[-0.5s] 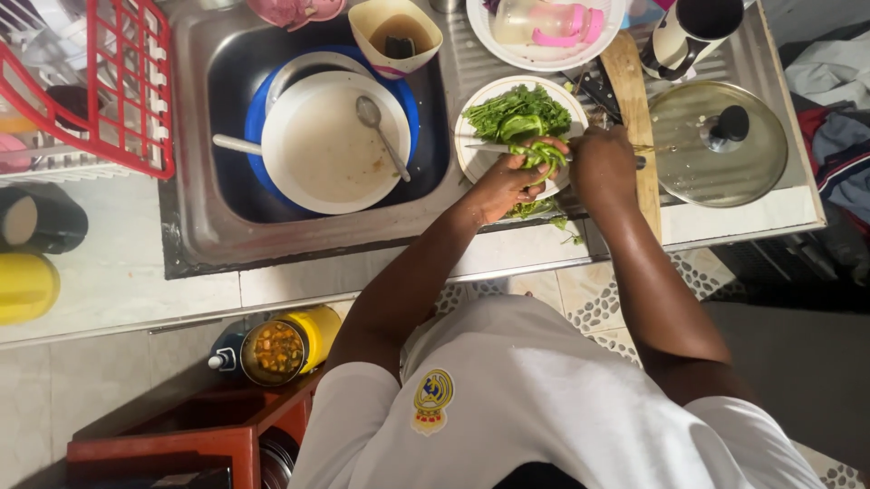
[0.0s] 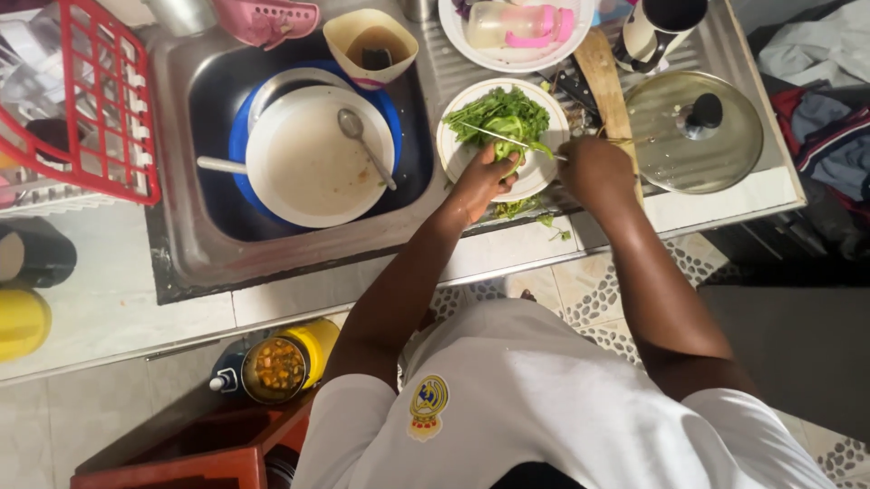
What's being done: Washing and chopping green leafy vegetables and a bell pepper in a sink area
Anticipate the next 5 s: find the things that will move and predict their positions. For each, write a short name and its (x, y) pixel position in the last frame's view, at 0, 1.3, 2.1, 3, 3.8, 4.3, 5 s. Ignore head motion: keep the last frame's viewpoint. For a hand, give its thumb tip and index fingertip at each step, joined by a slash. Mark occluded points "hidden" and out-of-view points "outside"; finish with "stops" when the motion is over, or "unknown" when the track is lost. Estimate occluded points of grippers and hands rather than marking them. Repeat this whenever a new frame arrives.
kitchen knife with black handle: (541, 151) (538, 144) (520, 153) (552, 152) (532, 157) (525, 162) (539, 147)
right hand: (561, 166)/(559, 160) (564, 145)/(564, 148) (548, 148)/(542, 155) (575, 158)/(576, 166) (547, 170)/(545, 161) (551, 166)/(541, 159) (562, 146)/(561, 150)

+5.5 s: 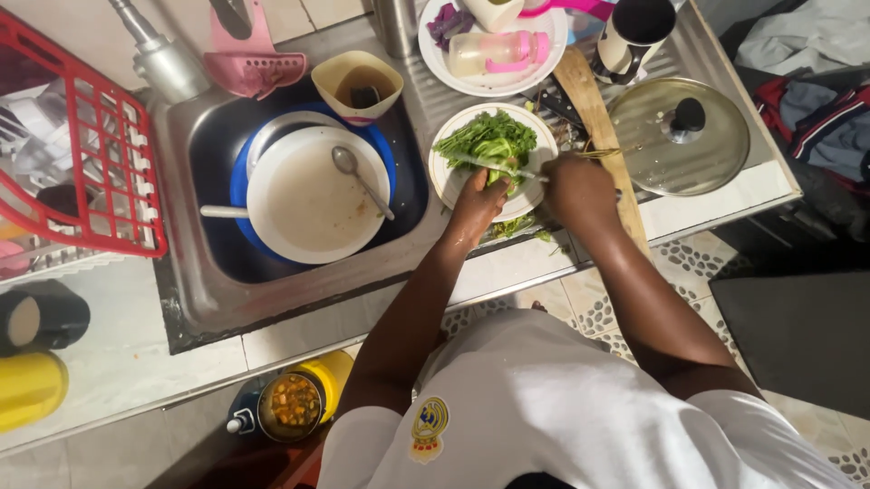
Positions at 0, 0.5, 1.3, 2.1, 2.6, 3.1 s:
kitchen knife with black handle: (530, 175) (513, 179) (552, 174) (555, 184) (554, 175) (525, 181)
right hand: (547, 185)/(544, 182) (540, 183)/(533, 183) (576, 180)/(576, 189) (560, 207)/(571, 209) (562, 201)/(563, 194) (549, 192)/(542, 181)

